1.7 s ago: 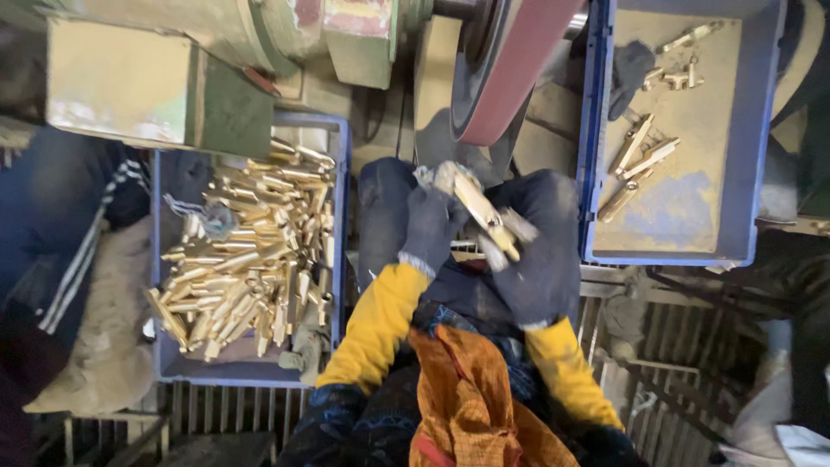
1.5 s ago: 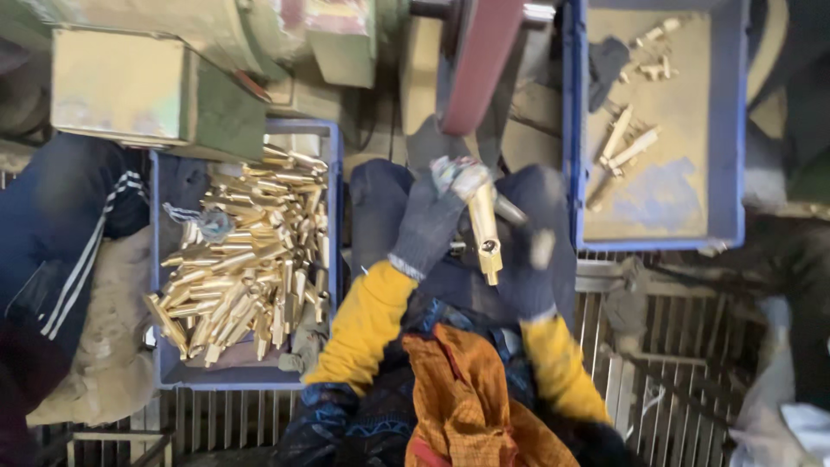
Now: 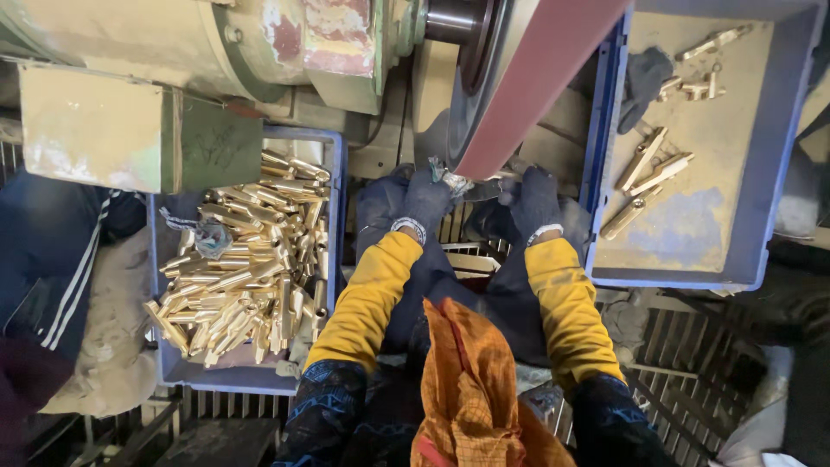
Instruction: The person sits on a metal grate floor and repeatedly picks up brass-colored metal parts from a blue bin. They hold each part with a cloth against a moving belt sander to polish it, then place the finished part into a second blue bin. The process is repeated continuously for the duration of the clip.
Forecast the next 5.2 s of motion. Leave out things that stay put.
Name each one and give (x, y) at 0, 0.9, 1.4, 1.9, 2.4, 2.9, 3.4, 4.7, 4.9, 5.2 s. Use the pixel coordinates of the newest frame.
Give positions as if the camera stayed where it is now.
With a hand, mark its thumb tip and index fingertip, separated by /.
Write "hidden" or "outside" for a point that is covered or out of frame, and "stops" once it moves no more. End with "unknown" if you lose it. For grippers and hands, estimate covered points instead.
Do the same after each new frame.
brass faucet part: (482, 185) (479, 150) (490, 156) (512, 205) (483, 220) (473, 197) (479, 160) (482, 152) (476, 166) (494, 146)
small patterned cloth: (447, 178) (446, 155) (450, 151) (451, 166) (404, 199) (429, 181) (446, 158) (430, 150) (431, 158) (443, 139)
left hand: (455, 179)/(455, 182) (464, 161)/(453, 143) (468, 167)/(463, 171) (457, 165)/(464, 161) (417, 214)/(428, 205) (450, 202)/(442, 171) (454, 161)/(453, 153) (447, 159)/(448, 145) (450, 160)/(450, 157) (463, 152)/(460, 134)
right hand: (526, 169)/(515, 161) (512, 134)/(497, 126) (479, 165)/(506, 162) (520, 228)/(542, 208) (478, 221)/(469, 195) (484, 203)/(507, 183) (484, 174)/(489, 164) (508, 167)/(520, 153) (483, 177)/(489, 161) (503, 172)/(508, 155)

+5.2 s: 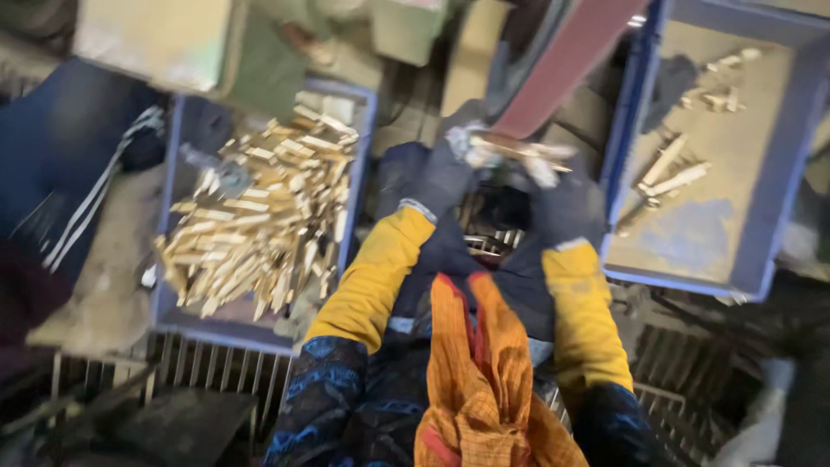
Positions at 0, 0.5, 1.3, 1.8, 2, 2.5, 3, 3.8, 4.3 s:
brass faucet part: (519, 148) (343, 175) hidden hidden hidden hidden hidden hidden hidden
brass faucet part: (638, 214) (638, 214) (562, 175) (572, 234) (516, 245) (516, 205) (497, 199) (497, 199) (493, 216)
small patterned cloth: (466, 141) (381, 190) (252, 264) (384, 262) (458, 252) (462, 195) (445, 194) (447, 194) (444, 221)
left hand: (486, 155)/(482, 137) (315, 165)/(321, 164) (258, 259)/(254, 249) (400, 269)/(402, 253) (482, 269)/(477, 245) (477, 209)/(478, 197) (465, 197)/(463, 193) (468, 199)/(468, 193) (472, 239)/(462, 210)
right hand: (529, 173)/(535, 156) (508, 252)/(532, 217) (551, 174)/(567, 177) (623, 208)/(604, 190) (590, 225)/(569, 200) (536, 222)/(545, 203) (497, 219)/(536, 192) (510, 212)/(528, 195) (508, 227)/(510, 199)

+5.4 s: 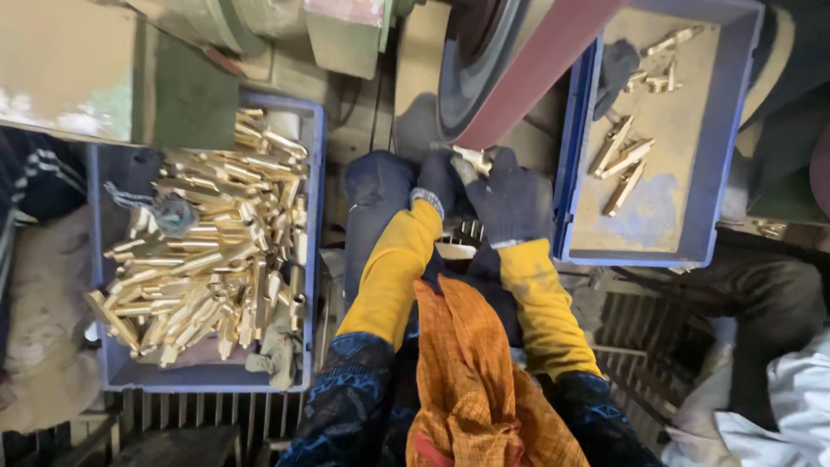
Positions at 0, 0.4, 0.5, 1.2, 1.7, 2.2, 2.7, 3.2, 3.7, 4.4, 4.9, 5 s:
brass faucet part: (472, 158) (467, 235) (475, 238) (469, 182) (477, 160) (471, 146) (465, 140) (473, 138) (460, 165) (416, 147) (424, 164) (419, 158)
small patterned cloth: (445, 150) (438, 180) (454, 168) (424, 180) (439, 158) (433, 153) (439, 151) (422, 137) (431, 159) (368, 150) (386, 162) (391, 157)
left hand: (446, 148)/(456, 150) (447, 181)/(456, 174) (449, 176)/(457, 170) (439, 195)/(438, 178) (441, 163)/(441, 154) (446, 155)/(441, 144) (449, 162)/(439, 146) (430, 148)/(435, 150) (428, 160)/(440, 170) (378, 141)/(388, 145) (400, 156)/(390, 152) (404, 158)/(391, 151)
right hand: (457, 168)/(490, 160) (481, 222)/(484, 198) (500, 211)/(475, 197) (501, 170)/(500, 160) (500, 161)/(500, 140) (508, 136)/(502, 131) (487, 122)/(473, 116) (479, 150)/(496, 146) (464, 181)/(478, 164) (464, 149)/(446, 148) (451, 163)/(433, 158) (444, 154)/(426, 151)

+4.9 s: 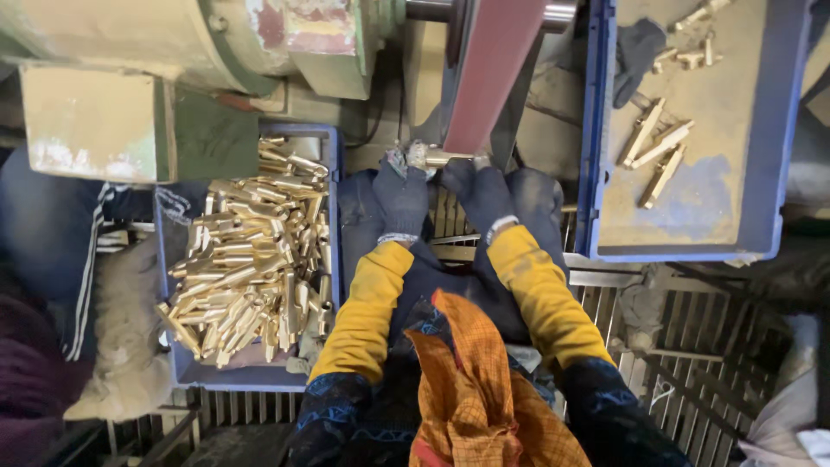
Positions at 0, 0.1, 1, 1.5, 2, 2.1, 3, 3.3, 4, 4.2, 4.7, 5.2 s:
brass faucet part: (447, 158) (442, 152) (481, 205) (490, 133) (485, 135) (481, 139) (482, 137) (487, 127) hidden hidden hidden hidden
brass faucet part: hidden hidden hidden hidden hidden hidden hidden hidden hidden (647, 196) (580, 154) (594, 153)
small patterned cloth: (406, 158) (411, 153) (426, 192) (450, 131) (441, 136) (438, 136) (436, 136) (446, 120) (348, 208) (321, 233) (253, 294) (287, 265)
left hand: (420, 152)/(410, 147) (425, 154)/(411, 147) (456, 209)/(452, 173) (464, 133)/(460, 129) (459, 138)/(458, 133) (456, 133)/(457, 130) (451, 140)/(452, 132) (469, 123)/(465, 123) (238, 149)/(226, 144) (231, 151)/(213, 148) (255, 285)/(255, 285) (299, 260)/(291, 253)
right hand: (477, 155)/(457, 150) (470, 145)/(450, 142) (505, 220)/(513, 193) (527, 135)/(530, 129) (525, 142)/(534, 132) (505, 142)/(512, 131) (491, 151)/(505, 134) (501, 145)/(506, 131) (444, 223)/(456, 193) (483, 227)/(495, 205) (544, 180)/(572, 175) (604, 178)/(573, 163)

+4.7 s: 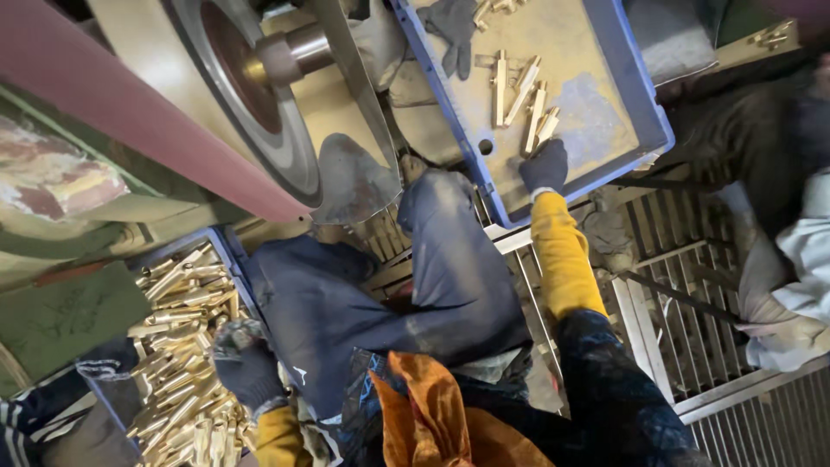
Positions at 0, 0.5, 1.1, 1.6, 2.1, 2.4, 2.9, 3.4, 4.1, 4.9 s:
brass faucet part: (547, 127) (552, 148) (446, 246) (472, 171) (456, 165) (466, 194) (452, 167) (473, 161) (454, 227) (453, 132)
small patterned cloth: (239, 340) (255, 323) (394, 223) (425, 162) (402, 160) (417, 186) (397, 161) (424, 131) (427, 148) (415, 133)
left hand: (238, 332)/(240, 329) (266, 316)/(257, 309) (423, 230)/(412, 204) (441, 161)/(433, 147) (421, 155)/(420, 151) (436, 194)/(422, 170) (412, 159)/(404, 150) (443, 143)/(439, 139) (427, 154)/(427, 141) (419, 145)/(413, 132)
right hand: (517, 156)/(546, 145) (571, 163)/(537, 148) (470, 231)/(496, 177) (487, 165)/(497, 150) (463, 158)/(474, 138) (481, 184)/(495, 156) (459, 160)/(463, 137) (462, 169)/(504, 162) (503, 184)/(460, 179) (492, 104)/(481, 107)

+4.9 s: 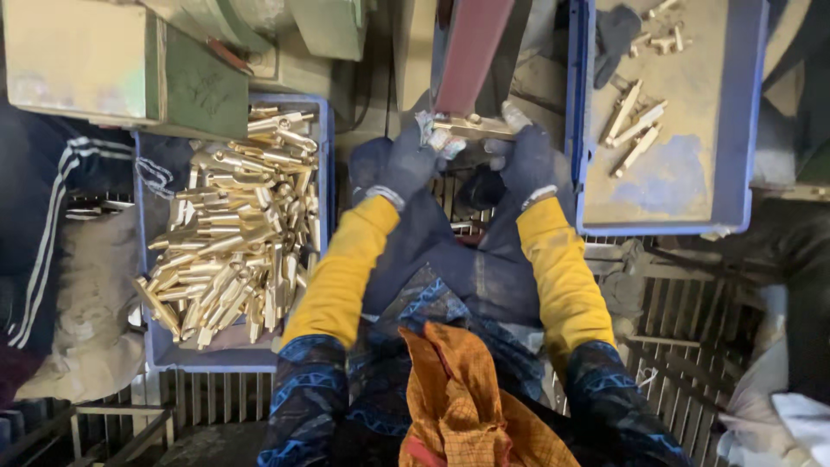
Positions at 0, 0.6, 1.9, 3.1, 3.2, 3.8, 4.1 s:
brass faucet part: (475, 127) (474, 143) (469, 153) (494, 138) (491, 134) (507, 121) (503, 106)
small patterned cloth: (434, 132) (439, 148) (452, 151) (451, 136) (450, 134) (460, 125) (462, 110)
left hand: (436, 143)/(433, 132) (444, 146)/(444, 146) (470, 168)/(463, 164) (456, 149)/(451, 137) (459, 139)/(458, 131) (465, 131)/(463, 118) (459, 115)/(460, 103)
right hand: (512, 114)/(501, 118) (505, 135)/(502, 128) (479, 170)/(484, 149) (513, 154)/(521, 141) (514, 150)/(519, 132) (522, 140)/(555, 122) (519, 114)/(530, 103)

